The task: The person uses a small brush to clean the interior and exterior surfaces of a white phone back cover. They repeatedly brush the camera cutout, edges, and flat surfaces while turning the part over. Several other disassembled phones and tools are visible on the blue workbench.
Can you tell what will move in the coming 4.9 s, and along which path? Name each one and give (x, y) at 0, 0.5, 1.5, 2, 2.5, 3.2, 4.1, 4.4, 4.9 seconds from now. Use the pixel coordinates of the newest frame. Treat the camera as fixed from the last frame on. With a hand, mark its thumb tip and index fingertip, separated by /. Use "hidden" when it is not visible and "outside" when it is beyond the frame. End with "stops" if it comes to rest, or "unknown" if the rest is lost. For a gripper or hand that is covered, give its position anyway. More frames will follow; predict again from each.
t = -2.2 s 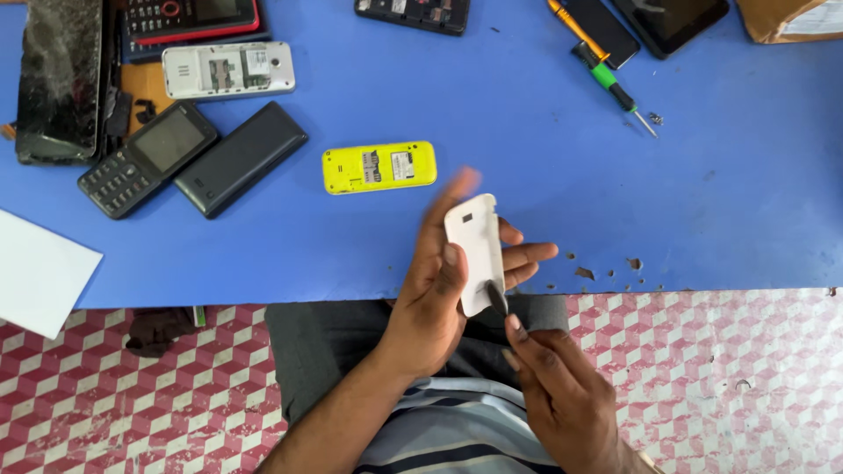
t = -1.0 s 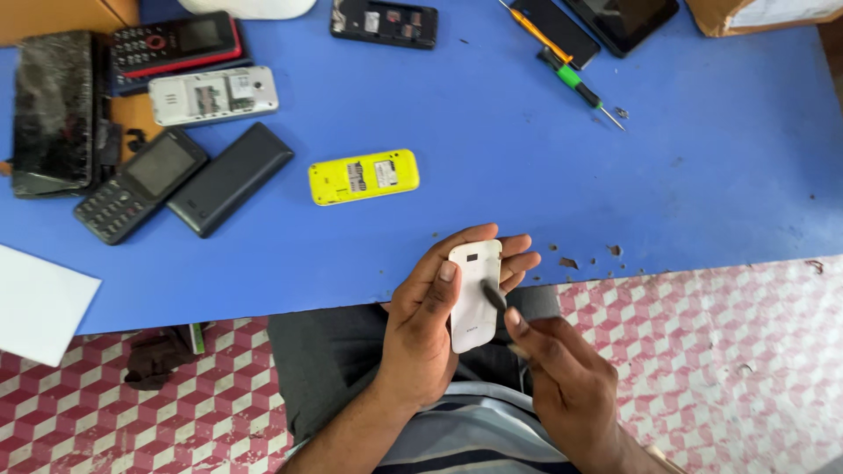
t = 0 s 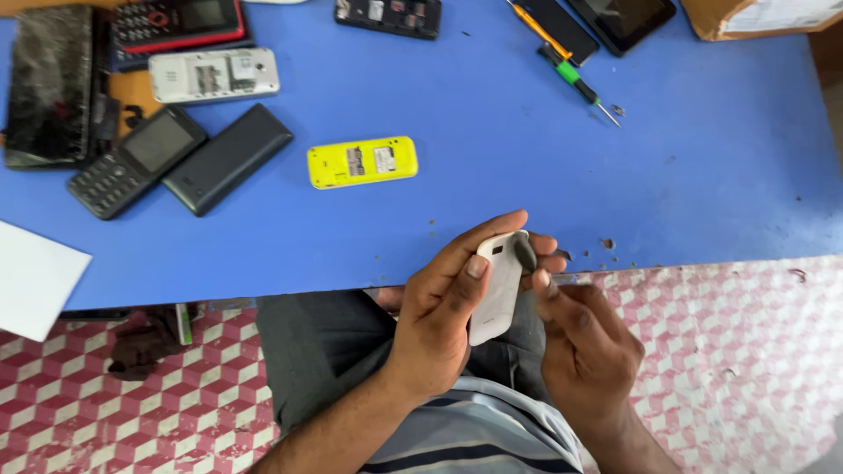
white phone back cover: (498, 287) (494, 288) (504, 299) (504, 287) (453, 271) (482, 283) (474, 277) (473, 276) (463, 284)
small dark toothbrush: (540, 282) (552, 277) (553, 299) (542, 315) (522, 317) (521, 319) (515, 316) (504, 317) (488, 315)
left hand: (479, 258)/(524, 215) (483, 267)/(508, 220) (499, 284)/(515, 239) (501, 263)/(524, 230) (377, 259)/(462, 240) (412, 229)/(464, 261) (399, 230)/(452, 260) (391, 221)/(461, 253) (390, 251)/(457, 276)
right hand: (556, 309)/(541, 285) (575, 298)/(557, 276) (571, 316)/(560, 301) (560, 334)/(539, 310) (545, 341)/(522, 315) (540, 327)/(515, 309) (536, 334)/(520, 320) (535, 329)/(501, 309) (501, 329)/(481, 305)

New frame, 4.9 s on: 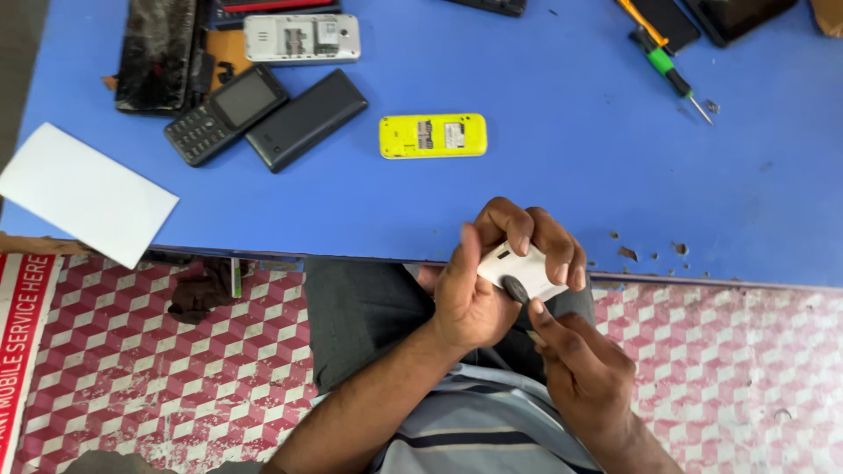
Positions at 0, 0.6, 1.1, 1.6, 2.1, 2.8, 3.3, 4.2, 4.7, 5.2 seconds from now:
white phone back cover: (523, 271) (501, 246) (552, 282) (541, 263) (554, 261) (553, 254) (560, 263) (553, 276) (536, 263) (522, 257)
small dark toothbrush: (536, 313) (593, 312) (646, 263) (674, 271) (512, 314) (559, 291) (582, 266) (558, 290) (529, 288) (517, 278)
left hand: (455, 229)/(517, 264) (409, 200)/(464, 221) (513, 260)/(569, 238) (492, 230)/(559, 219) (478, 232)/(572, 215) (484, 236)/(574, 210) (511, 260)/(579, 217) (518, 262)/(561, 244) (498, 254)/(543, 208) (483, 261)/(527, 203)
right hand: (547, 330)/(531, 301) (571, 323)/(579, 292) (605, 263)/(615, 244) (654, 282)/(718, 239) (542, 337)/(508, 296) (560, 328)/(540, 298) (576, 316)/(567, 269) (570, 323)/(550, 281) (547, 326)/(535, 279) (531, 319)/(523, 273)

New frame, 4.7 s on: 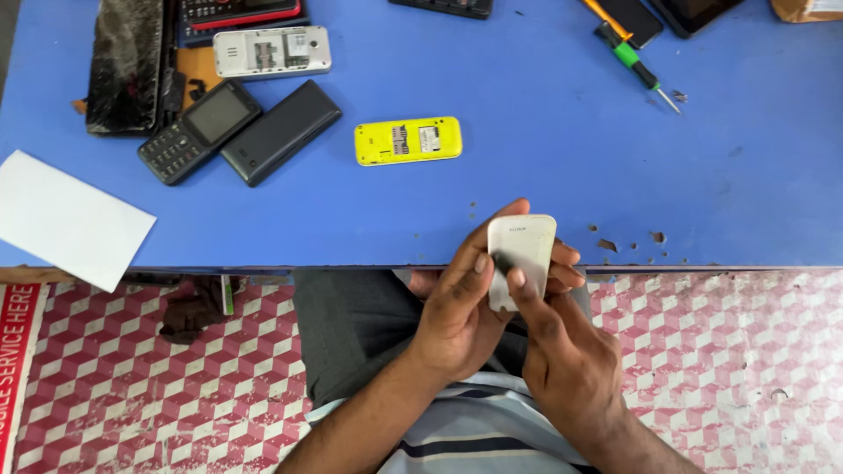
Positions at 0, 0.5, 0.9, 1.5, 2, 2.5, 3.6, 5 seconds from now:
white phone back cover: (520, 261) (504, 256) (504, 254) (475, 244) (478, 247) (482, 248) (495, 259) (523, 300)
small dark toothbrush: (519, 286) (506, 276) (500, 284) (515, 288) (514, 297) (530, 298) (519, 310) (593, 356)
left hand: (479, 255)/(524, 204) (464, 263)/(506, 201) (459, 257)/(498, 200) (442, 264)/(458, 188) (445, 274)/(508, 202) (452, 283)/(512, 209) (474, 295)/(521, 211) (500, 345)/(545, 248)
right hand: (540, 323)/(523, 276) (523, 317)/(510, 271) (515, 319)/(501, 274) (532, 323)/(513, 282) (535, 327)/(510, 289) (558, 334)/(524, 291) (553, 339)/(527, 293) (595, 358)/(598, 343)

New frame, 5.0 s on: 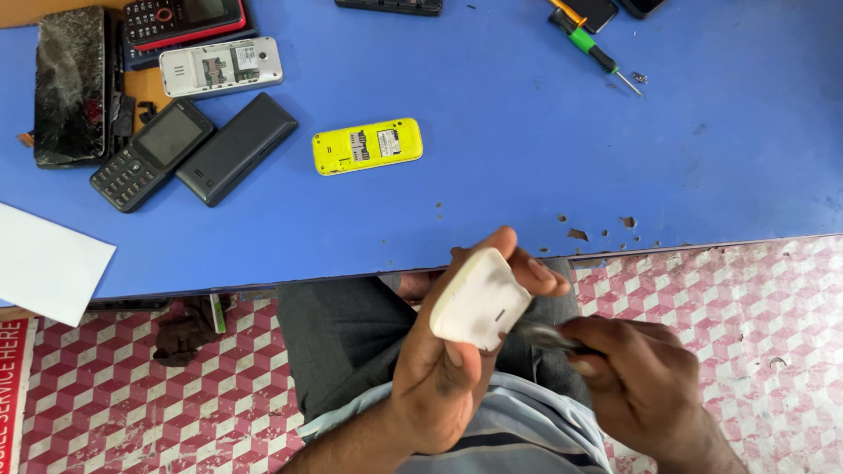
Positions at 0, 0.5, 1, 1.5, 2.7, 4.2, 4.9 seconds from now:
white phone back cover: (479, 300) (435, 308) (473, 306) (483, 296) (468, 268) (472, 265) (457, 252)
small dark toothbrush: (572, 344) (598, 314) (575, 318) (571, 309) (547, 288) (573, 291) (537, 291)
left hand: (454, 351)/(501, 243) (414, 360)/(464, 241) (451, 348)/(504, 249) (464, 345)/(504, 241) (440, 299)/(494, 223) (454, 303)/(490, 224) (424, 284)/(476, 207)
right hand: (574, 346)/(575, 330) (620, 301)/(623, 301) (591, 295)/(587, 295) (586, 293)/(574, 290) (572, 281)/(572, 259) (587, 280)/(584, 256) (551, 299)/(551, 289)

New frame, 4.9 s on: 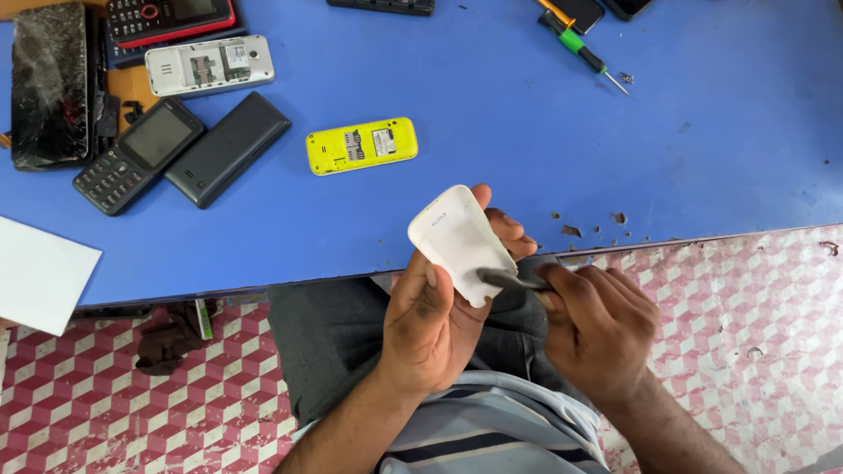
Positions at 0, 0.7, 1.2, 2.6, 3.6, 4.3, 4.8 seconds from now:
white phone back cover: (461, 245) (466, 250) (463, 247) (448, 241) (458, 230) (482, 215) (491, 216)
small dark toothbrush: (535, 286) (542, 278) (517, 286) (520, 276) (524, 245) (487, 244) (497, 249)
left hand: (430, 276)/(478, 201) (433, 275)/(476, 193) (404, 259)/(477, 202) (369, 252)/(465, 229) (379, 215)/(415, 248) (418, 207)/(458, 162) (409, 197)/(490, 156)
right hand: (548, 293)/(548, 284) (540, 283)/(550, 276) (548, 291)/(544, 277) (518, 274)/(523, 268) (535, 248)/(538, 242) (518, 246)/(513, 240) (506, 257)/(521, 251)

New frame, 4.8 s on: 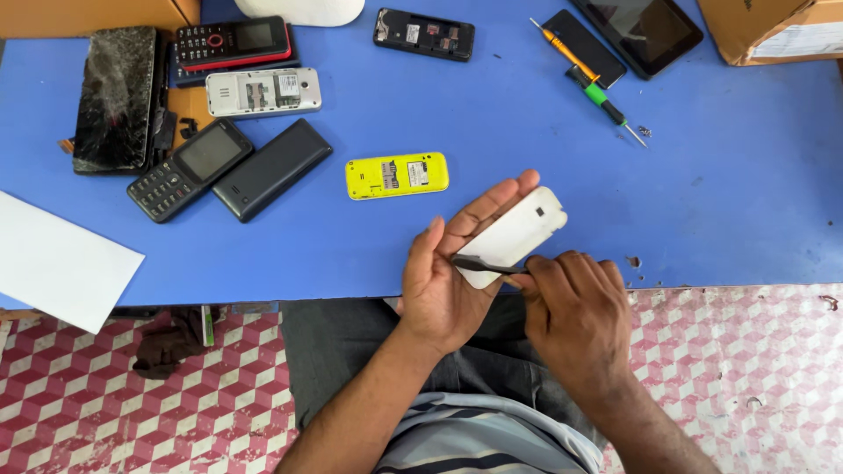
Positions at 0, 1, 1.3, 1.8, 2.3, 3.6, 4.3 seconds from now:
white phone back cover: (511, 237) (529, 272) (534, 277) (534, 275) (532, 273) (534, 281) (527, 257)
small dark toothbrush: (508, 271) (554, 252) (555, 257) (553, 269) (560, 270) (583, 279) (600, 278)
left hand: (435, 214)/(512, 182) (467, 218)/(532, 206) (456, 221)/(546, 219) (460, 229)/(546, 222) (452, 235)/(544, 226) (465, 239)/(549, 227) (507, 239)/(526, 214)
right hand: (517, 280)/(531, 274) (559, 264)/(580, 205) (558, 272)/(588, 192) (554, 278)/(603, 207) (546, 282)/(609, 215) (567, 291)/(638, 208) (584, 292)/(597, 281)

